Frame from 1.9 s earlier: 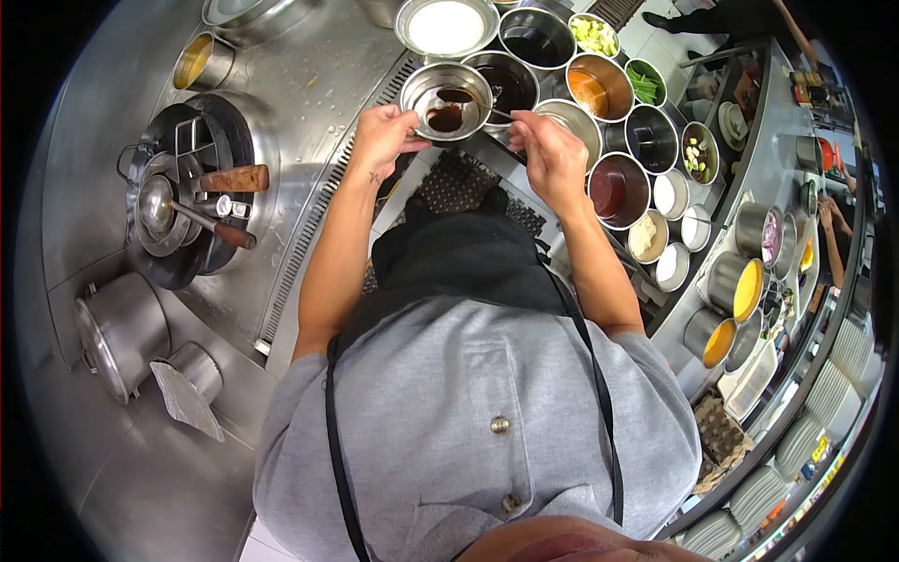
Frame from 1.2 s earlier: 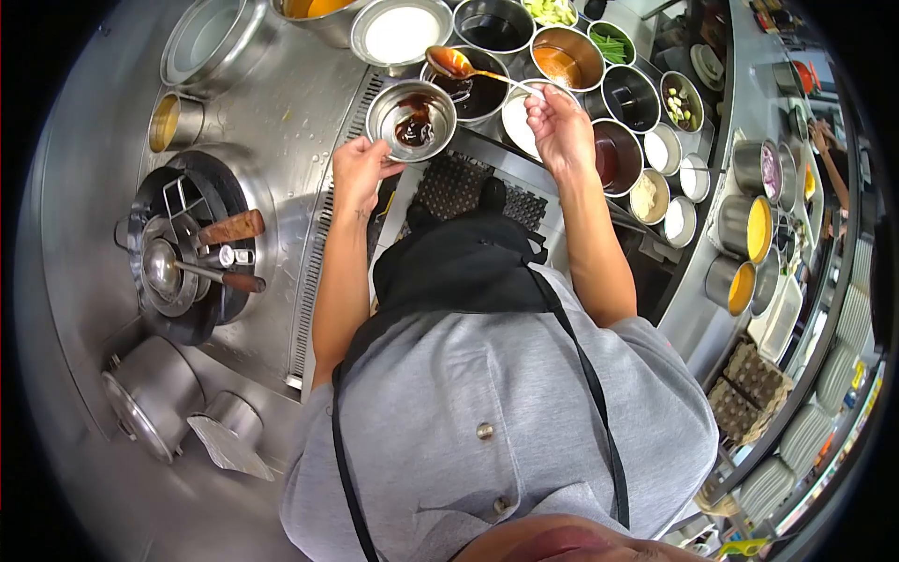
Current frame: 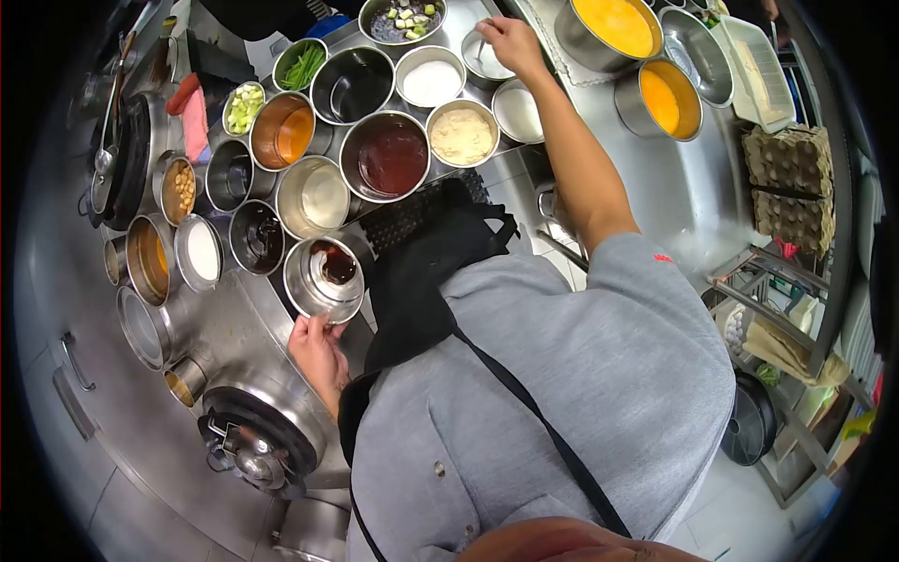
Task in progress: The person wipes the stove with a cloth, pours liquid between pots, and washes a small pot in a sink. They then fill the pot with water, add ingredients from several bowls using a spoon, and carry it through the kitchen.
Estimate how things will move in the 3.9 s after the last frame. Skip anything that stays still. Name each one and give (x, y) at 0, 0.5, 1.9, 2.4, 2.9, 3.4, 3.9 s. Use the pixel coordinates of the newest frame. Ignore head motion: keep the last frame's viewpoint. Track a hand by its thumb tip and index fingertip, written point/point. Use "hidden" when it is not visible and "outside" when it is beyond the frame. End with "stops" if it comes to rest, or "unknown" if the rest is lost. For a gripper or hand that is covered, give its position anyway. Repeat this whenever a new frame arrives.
small steel pot: (324, 280) (349, 220) (360, 189) (365, 161) (375, 126) (369, 128) (359, 150)
long metal seasoning spoon: (480, 48) (446, 61) (445, 81) (458, 67) (445, 46) (444, 37) (447, 82)
left hand: (320, 313)/(322, 313) (339, 254)/(340, 263) (346, 226)/(346, 233) (348, 196)/(346, 208) (357, 155)/(356, 167) (351, 158)/(351, 167) (345, 182)/(341, 195)
right hand: (481, 29)/(484, 31) (460, 59)/(456, 58) (461, 72)/(458, 76) (497, 54)/(487, 57) (514, 19)/(497, 24) (502, 30)/(485, 28) (475, 65)/(466, 71)

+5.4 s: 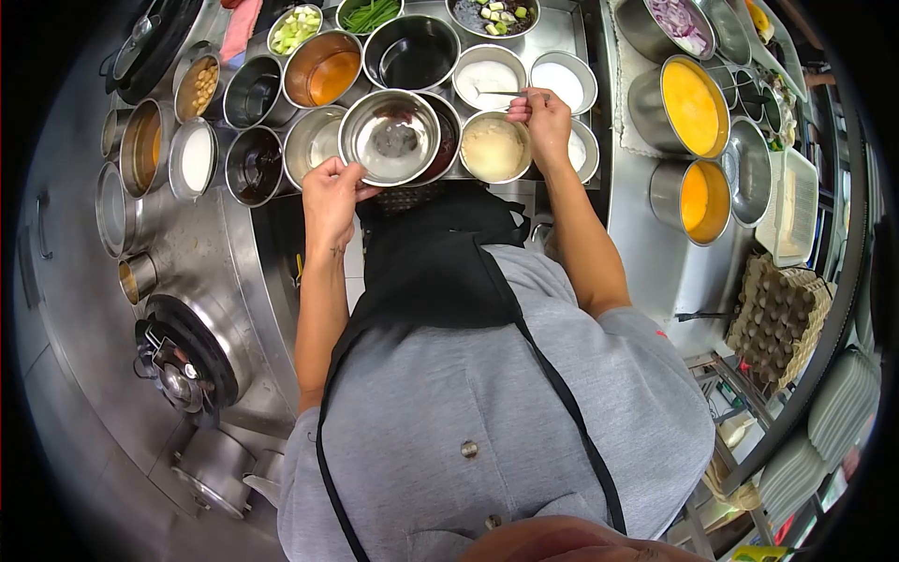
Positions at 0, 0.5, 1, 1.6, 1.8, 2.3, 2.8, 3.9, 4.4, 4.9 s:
small steel pot: (389, 138) (402, 136) (416, 132) (398, 146) (400, 148) (401, 149) (411, 145) (440, 141) (458, 142) (441, 166)
long metal seasoning spoon: (500, 93) (531, 80) (527, 94) (520, 148) (524, 148) (537, 138) (528, 121) (612, 160) (558, 129) (580, 178)
left hand: (361, 164)/(354, 179) (372, 160)/(365, 175) (384, 155)/(379, 168) (367, 171)/(361, 185) (367, 173)/(361, 187) (369, 175)/(362, 188) (378, 171)/(371, 183) (405, 162)/(396, 174) (422, 161)/(415, 171) (400, 171)/(399, 180)
right hand: (534, 92)/(522, 92) (592, 92)/(581, 88) (595, 131)/(576, 114) (552, 152)/(540, 151) (569, 152)/(556, 151) (605, 148)/(588, 144) (582, 175)/(567, 159) (662, 191)/(651, 182) (617, 201)/(611, 179) (580, 204)/(601, 200)

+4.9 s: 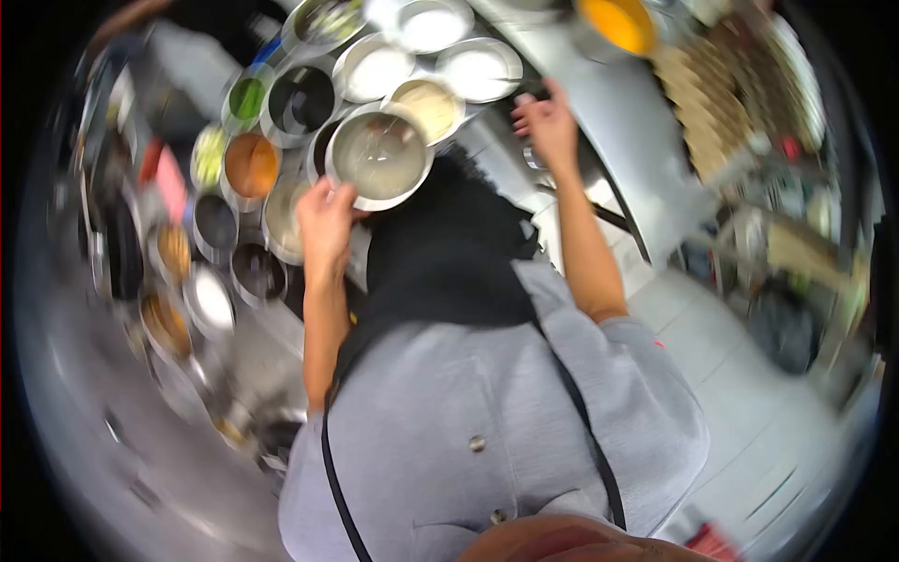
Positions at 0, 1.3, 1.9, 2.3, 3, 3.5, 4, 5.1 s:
small steel pot: (379, 156) (709, 316) (764, 235) (789, 183) (795, 97) (779, 24) hidden hidden
left hand: (351, 185)/(355, 191) (703, 308)/(702, 309) (759, 226)/(759, 228) (784, 179)/(785, 182) (792, 95)/(794, 97) (777, 25)/(779, 26) unknown
right hand: (523, 99)/(540, 84) (665, 374)/(666, 369) (732, 240)/(731, 236) (752, 180)/(749, 182) (779, 138)/(777, 140) (787, 106)/(787, 110) outside unknown

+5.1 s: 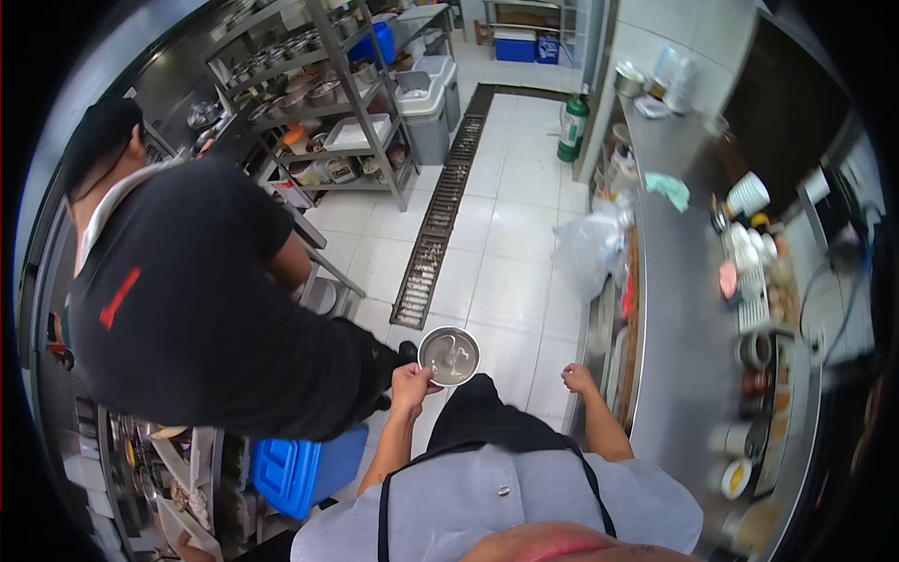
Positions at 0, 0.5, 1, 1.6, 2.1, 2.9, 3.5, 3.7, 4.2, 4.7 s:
small steel pot: (448, 355) (462, 162) (471, 75) (466, 39) (466, 16) outside outside outside (383, 5) (373, 12)
left hand: (430, 371)/(429, 375) (448, 183)/(445, 183) (462, 86)/(461, 86) (460, 44)/(461, 44) (462, 20)/(462, 20) (455, 3)/(456, 2) (425, 2)/(425, 1) (413, 2)/(413, 1) (386, 6)/(386, 6) (378, 11)/(379, 12)
right hand: (562, 373)/(563, 372) (575, 265)/(574, 271) (559, 116)/(557, 118) (551, 96)/(554, 100) (530, 59)/(532, 61) (492, 12)/(491, 13) (451, 1)/(450, 1) (458, 8)/(458, 9) (421, 11)/(420, 13) (375, 17)/(373, 19)

